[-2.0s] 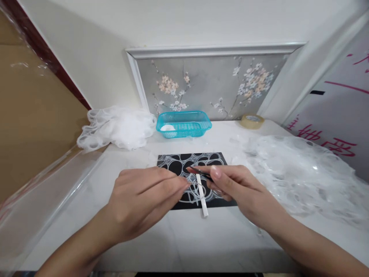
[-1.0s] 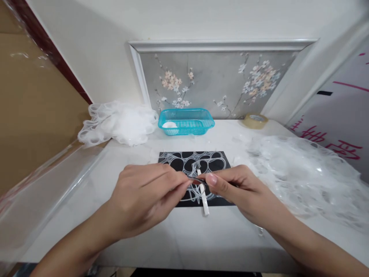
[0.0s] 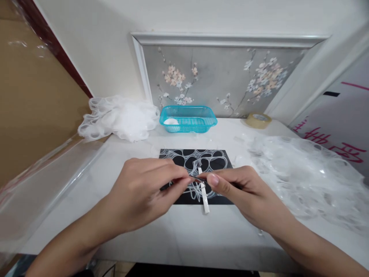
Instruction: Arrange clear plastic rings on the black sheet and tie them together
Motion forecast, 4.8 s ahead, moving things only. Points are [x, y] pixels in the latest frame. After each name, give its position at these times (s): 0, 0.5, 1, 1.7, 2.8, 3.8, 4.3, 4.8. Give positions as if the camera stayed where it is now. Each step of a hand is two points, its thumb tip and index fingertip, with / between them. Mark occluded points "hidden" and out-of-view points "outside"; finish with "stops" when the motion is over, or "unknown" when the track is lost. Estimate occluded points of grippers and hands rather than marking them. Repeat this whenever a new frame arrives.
blue and black thread snips: [205, 181] [215, 163] [237, 181] [252, 194] [240, 203] [241, 205] [240, 207] [241, 196]
clear plastic ring: [194, 185] [194, 184] [199, 186] [201, 195] [199, 198] [202, 203] [203, 204] [205, 202]
left hand: [187, 177]/[186, 182] [188, 178]/[187, 184] [190, 185]/[194, 186] [192, 192]/[196, 194] [188, 195]/[192, 201] [187, 205]/[191, 203] [190, 210]/[190, 205] [192, 202]/[189, 203]
right hand: [207, 178]/[219, 203] [212, 164]/[208, 182] [206, 190]/[209, 198] [224, 185]/[212, 196] [221, 197]/[201, 191] [219, 199]/[199, 195] [217, 201]/[197, 197] [218, 186]/[200, 184]

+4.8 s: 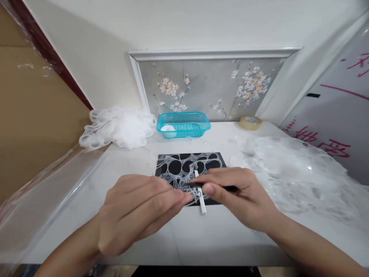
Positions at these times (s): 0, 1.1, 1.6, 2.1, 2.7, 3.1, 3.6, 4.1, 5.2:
blue and black thread snips: [213, 186] [207, 163] [154, 160] [124, 176] [127, 174] [129, 173] stops
clear plastic ring: [192, 196] [184, 176] [137, 154] [130, 164] [157, 174] [162, 177] [161, 180] [165, 186] [154, 130]
left hand: [182, 197]/[179, 198] [175, 174]/[177, 174] [137, 145]/[138, 144] [131, 150]/[132, 145] [137, 162]/[140, 158] [125, 182]/[135, 167] [127, 186]/[134, 170] [132, 196]/[132, 171] [161, 192]/[164, 187]
right hand: [203, 183]/[190, 183] [194, 169]/[191, 175] [151, 163]/[150, 158] [117, 172]/[120, 176] [183, 167]/[184, 185] [191, 158]/[192, 172] [193, 163]/[193, 172] [198, 168]/[202, 188] [153, 125]/[156, 130]

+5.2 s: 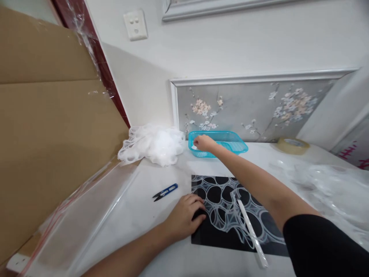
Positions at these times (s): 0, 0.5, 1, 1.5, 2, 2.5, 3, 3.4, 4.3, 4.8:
white-handled craft knife: [249, 227] [249, 227] [249, 227] [267, 234] [307, 219] [304, 226] [315, 227] [319, 231] [324, 258] outside
stretched translucent sheet of rings: [231, 208] [231, 208] [231, 208] [238, 209] [244, 212] [239, 205] [237, 203] [242, 204] stops
left hand: [205, 217]/[207, 212] [210, 215]/[212, 209] [226, 237]/[226, 234] [217, 225]/[217, 223] [206, 220]/[219, 230] outside/[264, 249] [248, 235]/[247, 236] [262, 237]/[252, 235] [273, 248]/[266, 255] [267, 247]/[265, 254]

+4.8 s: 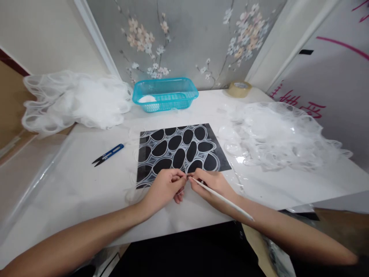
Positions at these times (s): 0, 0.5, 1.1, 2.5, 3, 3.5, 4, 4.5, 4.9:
white-handled craft knife: [219, 197] [218, 196] [295, 155] [236, 168] [233, 171] [309, 151] [225, 160] hidden hidden
clear plastic ring: [182, 189] [182, 189] [179, 187] [192, 174] [192, 175] [183, 181] [206, 173] [176, 167] hidden
left hand: [190, 179]/[189, 184] [188, 180]/[189, 184] [184, 181]/[183, 185] [200, 168]/[199, 172] [199, 169]/[200, 173] [193, 168]/[193, 173] [191, 159]/[205, 149] [168, 155]/[169, 150] unknown
right hand: [192, 180]/[197, 187] [192, 181]/[195, 188] [253, 146]/[259, 151] [208, 166]/[214, 172] [206, 168]/[212, 174] [270, 139]/[273, 145] [223, 157]/[231, 161] [201, 141]/[222, 159] unknown

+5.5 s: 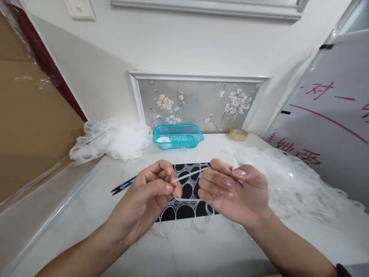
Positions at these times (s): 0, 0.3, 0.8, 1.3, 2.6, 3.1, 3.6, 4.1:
white-handled craft knife: [238, 178] [237, 171] [224, 165] [207, 172] [292, 75] [308, 139] [239, 173] [131, 148]
clear plastic ring: [192, 185] [193, 182] [193, 189] [165, 133] hidden hidden hidden hidden
stretched translucent sheet of rings: [186, 196] [186, 196] [186, 196] [186, 196] [264, 127] [271, 171] hidden hidden
left hand: [175, 186]/[169, 177] [178, 185]/[174, 174] [189, 185]/[197, 185] [173, 137]/[169, 133] [134, 149]/[131, 148] [138, 150]/[135, 147] [122, 130]/[122, 131] [126, 140]/[124, 143]
right hand: [237, 175]/[236, 181] [235, 169]/[236, 177] [222, 166]/[227, 172] [202, 174]/[204, 174] [283, 91]/[280, 104] [278, 144]/[284, 147] [214, 162]/[213, 165] [126, 142]/[130, 137]

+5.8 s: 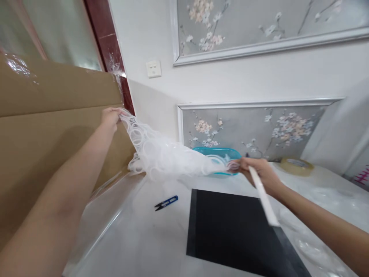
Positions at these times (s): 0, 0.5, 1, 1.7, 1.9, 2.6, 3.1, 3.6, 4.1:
white-handled craft knife: [261, 192] [273, 205] [211, 201] [176, 143] [162, 119] [330, 134] [277, 229] [257, 182] [265, 186]
translucent molded sheet of rings: [170, 157] [183, 180] [157, 160] [126, 156] [141, 157] [235, 146] [228, 240] [228, 229] [229, 208]
right hand: [237, 170]/[246, 176] [257, 189]/[260, 189] [212, 195]/[211, 188] unknown

